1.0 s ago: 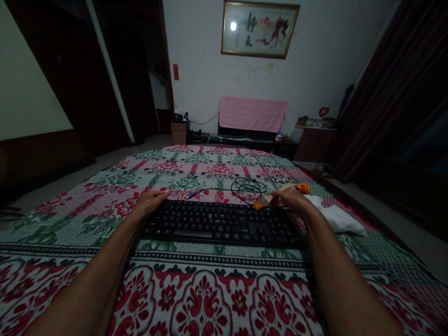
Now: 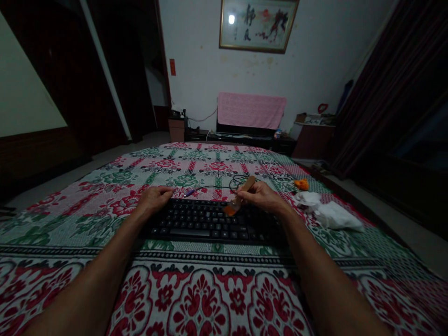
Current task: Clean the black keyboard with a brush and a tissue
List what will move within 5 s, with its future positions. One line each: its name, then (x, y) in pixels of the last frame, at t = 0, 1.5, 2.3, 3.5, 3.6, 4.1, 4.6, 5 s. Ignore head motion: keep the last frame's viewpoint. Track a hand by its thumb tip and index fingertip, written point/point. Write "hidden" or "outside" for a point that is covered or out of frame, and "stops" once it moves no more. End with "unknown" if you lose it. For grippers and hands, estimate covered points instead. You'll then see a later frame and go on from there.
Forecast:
black keyboard: (211, 221) (223, 222) stops
wooden brush with orange bristles: (240, 197) (249, 196) (257, 200) (296, 196) (290, 195) (280, 194) (263, 204) (265, 194)
left hand: (171, 193)/(173, 192) (194, 195)/(191, 202) stops
right hand: (238, 193)/(237, 196) (250, 194)/(248, 195) (256, 198)/(257, 203) (293, 192)/(295, 197) (289, 190)/(289, 196) (277, 190)/(278, 195) (262, 200)/(263, 206) (263, 189)/(262, 193)

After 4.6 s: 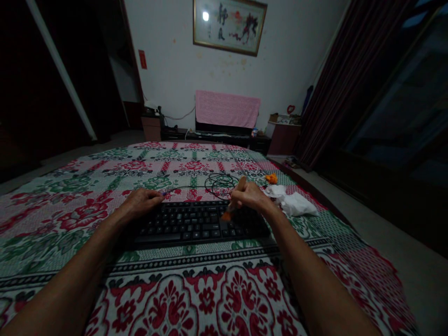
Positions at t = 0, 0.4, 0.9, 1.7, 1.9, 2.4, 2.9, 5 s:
black keyboard: (199, 222) (198, 222) (198, 222) (199, 223) (199, 223) (199, 223) (199, 223) (183, 223)
wooden brush with orange bristles: (234, 200) (236, 190) (236, 190) (241, 187) (239, 191) (240, 197) (245, 192) (260, 196)
left hand: (163, 199)/(162, 202) (163, 198)/(163, 201) (163, 198)/(162, 203) (164, 198)/(163, 203) (163, 198)/(163, 202) (164, 198)/(163, 202) (164, 199)/(162, 203) (130, 197)/(127, 197)
right hand: (233, 197)/(234, 202) (234, 186)/(233, 190) (234, 185)/(233, 189) (239, 182)/(237, 186) (238, 184)/(238, 191) (236, 187)/(238, 195) (242, 185)/(243, 193) (260, 194)/(258, 199)

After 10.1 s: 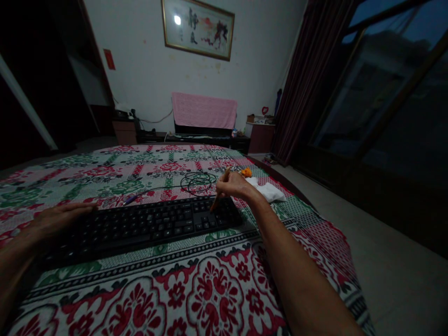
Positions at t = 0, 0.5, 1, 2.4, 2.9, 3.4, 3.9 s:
wooden brush with orange bristles: (220, 191) (224, 184) (229, 183) (228, 191) (229, 189) (219, 184) (224, 183)
right hand: (218, 187)/(218, 193) (223, 181)/(224, 186) (228, 180)/(229, 184) (223, 186)/(227, 187) (227, 184)/(230, 189) (217, 182)/(217, 187) (223, 181)/(222, 187)

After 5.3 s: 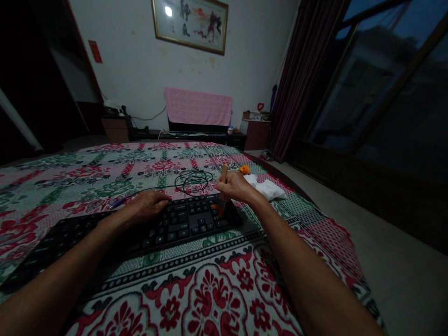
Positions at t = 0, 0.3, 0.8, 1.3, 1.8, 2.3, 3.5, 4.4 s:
black keyboard: (148, 230) (149, 230) (148, 229) (149, 230) (148, 228) (148, 230) (111, 227) (106, 231)
wooden brush with orange bristles: (223, 190) (225, 188) (227, 198) (225, 195) (227, 198) (234, 196) (203, 177) (203, 181)
left hand: (167, 203)/(172, 206) (167, 203)/(172, 205) (167, 203)/(172, 204) (167, 203)/(172, 203) (167, 202)/(172, 203) (175, 224)/(178, 196) (164, 235)/(168, 190) (160, 239)/(164, 195)
right hand: (220, 184)/(223, 191) (221, 183)/(224, 189) (223, 191)/(226, 195) (220, 194)/(223, 197) (223, 194)/(225, 201) (232, 193)/(236, 198) (201, 177)/(202, 182) (202, 177)/(202, 183)

